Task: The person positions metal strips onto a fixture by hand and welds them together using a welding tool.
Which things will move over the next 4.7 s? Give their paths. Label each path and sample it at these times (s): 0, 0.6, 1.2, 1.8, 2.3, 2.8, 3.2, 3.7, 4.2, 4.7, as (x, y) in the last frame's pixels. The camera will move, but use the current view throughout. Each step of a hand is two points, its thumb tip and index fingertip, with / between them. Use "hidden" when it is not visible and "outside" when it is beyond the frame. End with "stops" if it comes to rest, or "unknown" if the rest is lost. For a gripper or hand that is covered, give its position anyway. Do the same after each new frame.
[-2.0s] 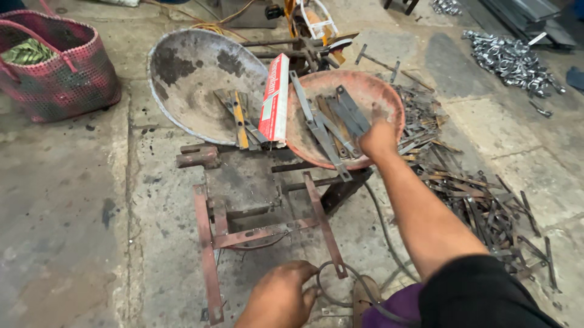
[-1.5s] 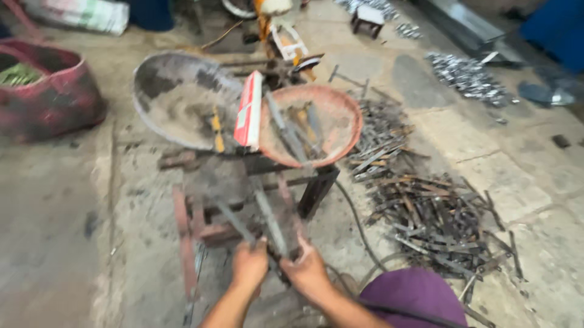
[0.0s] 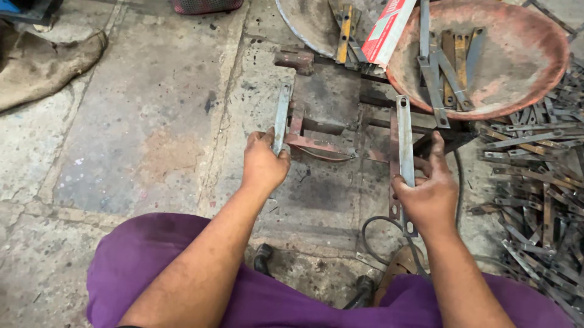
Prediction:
grey slotted metal strip: (278, 138) (279, 138) (279, 139) (289, 130) (292, 129) (297, 131) (298, 131) (302, 137) hidden hidden
grey slotted metal strip: (407, 164) (405, 166) (405, 162) (397, 152) (399, 150) (400, 151) (399, 151) (399, 157) (411, 161) (413, 157)
yellow and grey metal strip: (344, 34) (344, 34) (344, 34) (344, 34) (344, 34) (344, 34) (344, 34) (344, 34) (344, 34) (338, 48)
left hand: (282, 151)/(270, 128) (284, 148)/(271, 123) (280, 145)/(269, 121) (273, 128)/(255, 106) (274, 127)/(258, 105) (274, 127)/(258, 105) (275, 126)/(259, 104) (273, 127)/(257, 104) (347, 67)/(332, 58) (331, 72)/(319, 70)
right hand: (395, 173)/(440, 134) (397, 173)/(433, 138) (395, 168)/(436, 137) (388, 161)/(425, 132) (388, 160)/(427, 130) (390, 161)/(426, 132) (388, 163)/(425, 134) (391, 159)/(434, 132) (394, 158)/(414, 134) (402, 158)/(417, 134)

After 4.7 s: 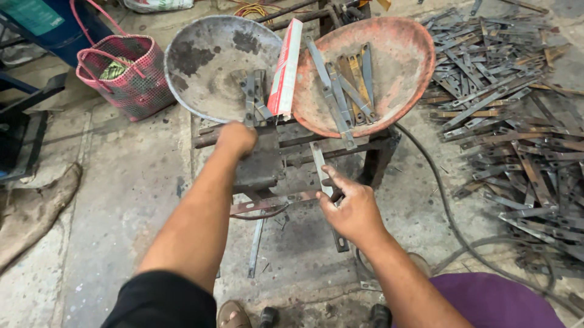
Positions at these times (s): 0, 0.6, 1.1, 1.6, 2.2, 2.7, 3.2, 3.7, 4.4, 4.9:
grey slotted metal strip: (328, 191) (316, 196) stops
yellow and grey metal strip: (249, 108) (267, 155) (255, 199) (260, 199) (268, 199) (267, 201) (269, 199) (267, 200) (254, 209) (252, 205)
left hand: (251, 130)/(242, 132) (273, 171)/(274, 174) (271, 202)/(274, 187) (274, 203)/(276, 191) (278, 208)/(280, 191) (233, 215)/(241, 181) (235, 214)/(242, 177) (248, 220)/(249, 183) (264, 233)/(265, 205) (259, 234)/(261, 202)
right hand: (321, 195)/(325, 166) (338, 182)/(347, 154) (344, 174)/(354, 147) (344, 173)/(354, 146) (334, 176)/(344, 149) (317, 202)/(305, 164) (318, 200)/(301, 165) (331, 175)/(348, 131) outside outside

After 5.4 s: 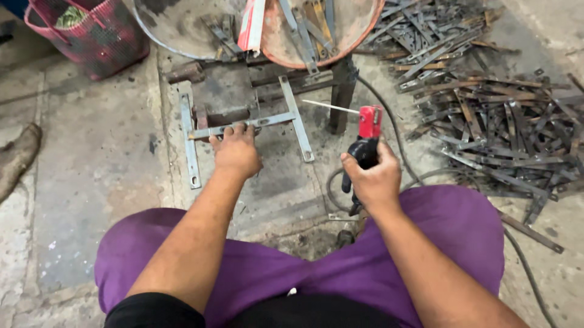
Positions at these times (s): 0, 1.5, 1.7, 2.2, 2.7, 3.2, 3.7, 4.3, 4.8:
yellow and grey metal strip: (242, 126) (238, 123) (237, 123) (235, 121) (236, 119) (237, 119) (236, 117) (266, 129) (265, 130)
red and black welding electrode holder: (366, 146) (357, 142) (355, 141) (355, 140) (356, 140) (354, 140) (361, 133) (210, 219) (186, 209)
left hand: (255, 160)/(250, 127) (260, 151)/(249, 122) (259, 153)/(248, 119) (259, 151)/(247, 122) (260, 150)/(248, 118) (259, 151)/(247, 118) (254, 146)/(247, 115) (283, 163)/(278, 133) (287, 175)/(280, 135)
right hand: (344, 156)/(358, 151) (341, 154)/(347, 147) (338, 152)/(346, 146) (337, 150)/(345, 144) (338, 150)/(346, 147) (337, 152)/(344, 145) (355, 135)/(356, 130) (224, 235)/(209, 197) (201, 227)/(178, 191)

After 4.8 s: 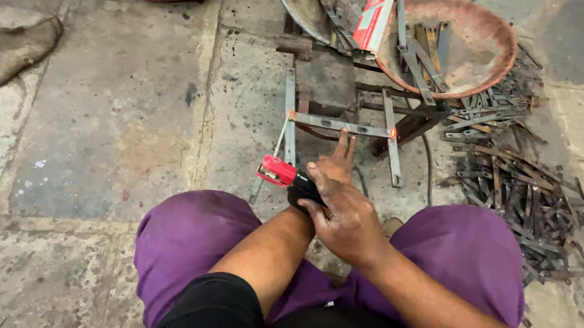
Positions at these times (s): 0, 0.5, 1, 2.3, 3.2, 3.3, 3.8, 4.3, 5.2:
grey slotted metal strip: (290, 117) (290, 117) (290, 117) (290, 117) (273, 112) (272, 111) (265, 109) (251, 103) (315, 112)
grey slotted metal strip: (391, 136) (391, 136) (391, 136) (391, 136) (391, 136) (391, 136) (367, 134) (359, 125) (270, 26)
yellow and grey metal strip: (340, 126) (332, 119) (332, 119) (326, 118) (330, 117) (332, 122) (317, 122) (307, 113) (295, 64)
red and black welding electrode holder: (301, 182) (283, 173) (273, 173) (272, 172) (296, 160) (313, 151) (466, 159) (465, 163) (368, 151)
left hand: (344, 176)/(353, 136) (348, 175)/(355, 136) (341, 175)/(348, 141) (327, 159)/(334, 131) (298, 177)/(306, 150) (330, 156)/(336, 142) (327, 123)/(325, 122) (309, 121)/(312, 115) (299, 75)/(298, 72)
right hand: (301, 204)/(311, 163) (288, 193)/(292, 160) (277, 193)/(277, 152) (276, 188)/(277, 147) (299, 175)/(315, 127) (314, 159)/(331, 126) (489, 138)/(473, 140) (498, 145)/(471, 148) (352, 172)/(378, 139)

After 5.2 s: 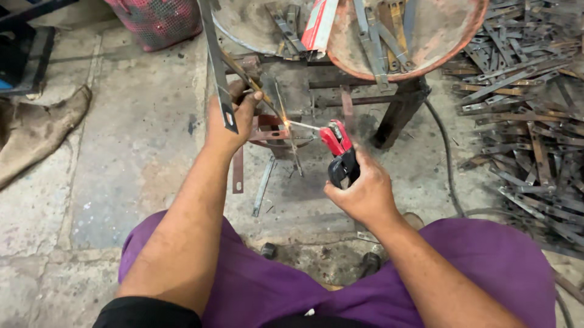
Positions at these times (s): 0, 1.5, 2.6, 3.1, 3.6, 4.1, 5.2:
grey slotted metal strip: (288, 126) (287, 127) (286, 118) (295, 67) (275, 130) (278, 125) (279, 123)
grey slotted metal strip: (217, 59) (211, 68) (206, 55) (160, 70) (186, 55) (200, 45) (206, 37)
yellow and grey metal strip: (253, 87) (249, 82) (252, 78) (249, 70) (245, 92) (251, 85) (254, 79)
red and black welding electrode holder: (343, 157) (345, 153) (362, 137) (407, 133) (340, 152) (338, 149) (337, 154)
left hand: (258, 96)/(259, 92) (247, 90)/(251, 76) (258, 87)/(258, 68) (230, 74)/(257, 66) (260, 113)/(254, 113) (269, 107)/(264, 108) (269, 103)/(269, 101)
right hand: (329, 182)/(353, 142) (329, 177)/(345, 145) (341, 156)/(356, 145) (386, 136)/(388, 137) (328, 183)/(350, 140) (324, 182)/(348, 140) (326, 189)/(347, 142)

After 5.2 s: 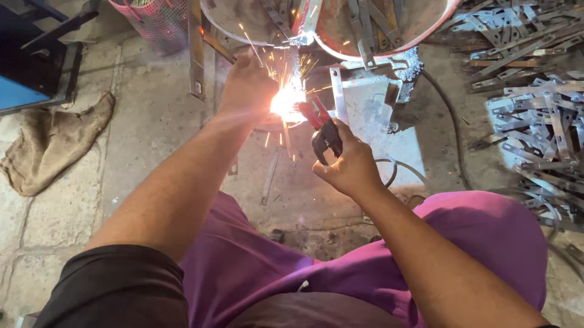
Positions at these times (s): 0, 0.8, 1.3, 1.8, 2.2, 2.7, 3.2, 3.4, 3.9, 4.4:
grey slotted metal strip: (283, 114) (283, 111) (286, 111) (313, 149) (340, 186) (556, 23) (556, 23) hidden hidden hidden
grey slotted metal strip: (195, 36) (193, 38) (193, 36) (150, 118) (222, 80) hidden hidden hidden hidden hidden
yellow and grey metal strip: (242, 69) (240, 70) (242, 68) (215, 108) (305, 136) outside hidden hidden hidden hidden
red and black welding electrode holder: (325, 130) (326, 130) (328, 126) (487, 134) (550, 278) (538, 301) hidden hidden hidden hidden
dark grey flat metal strip: (380, 23) (380, 23) (380, 23) (380, 23) (380, 23) (380, 23) (380, 23) (380, 23) (380, 23) (376, 2)
left hand: (262, 91)/(262, 90) (259, 93)/(259, 93) (261, 90)/(260, 88) (246, 116)/(249, 109) (316, 150)/(335, 136) (435, 72)/(436, 37) (302, 170)/(300, 152) (308, 175)/(310, 158) (312, 168)/(318, 153) (313, 171)/(319, 155)
right hand: (316, 164)/(334, 119) (316, 165)/(333, 121) (319, 161)/(328, 121) (505, 140)/(523, 125) outside (572, 296)/outside (531, 146)/outside (413, 91)/(456, 35) (367, 44)/(389, 22) (388, 13)/outside

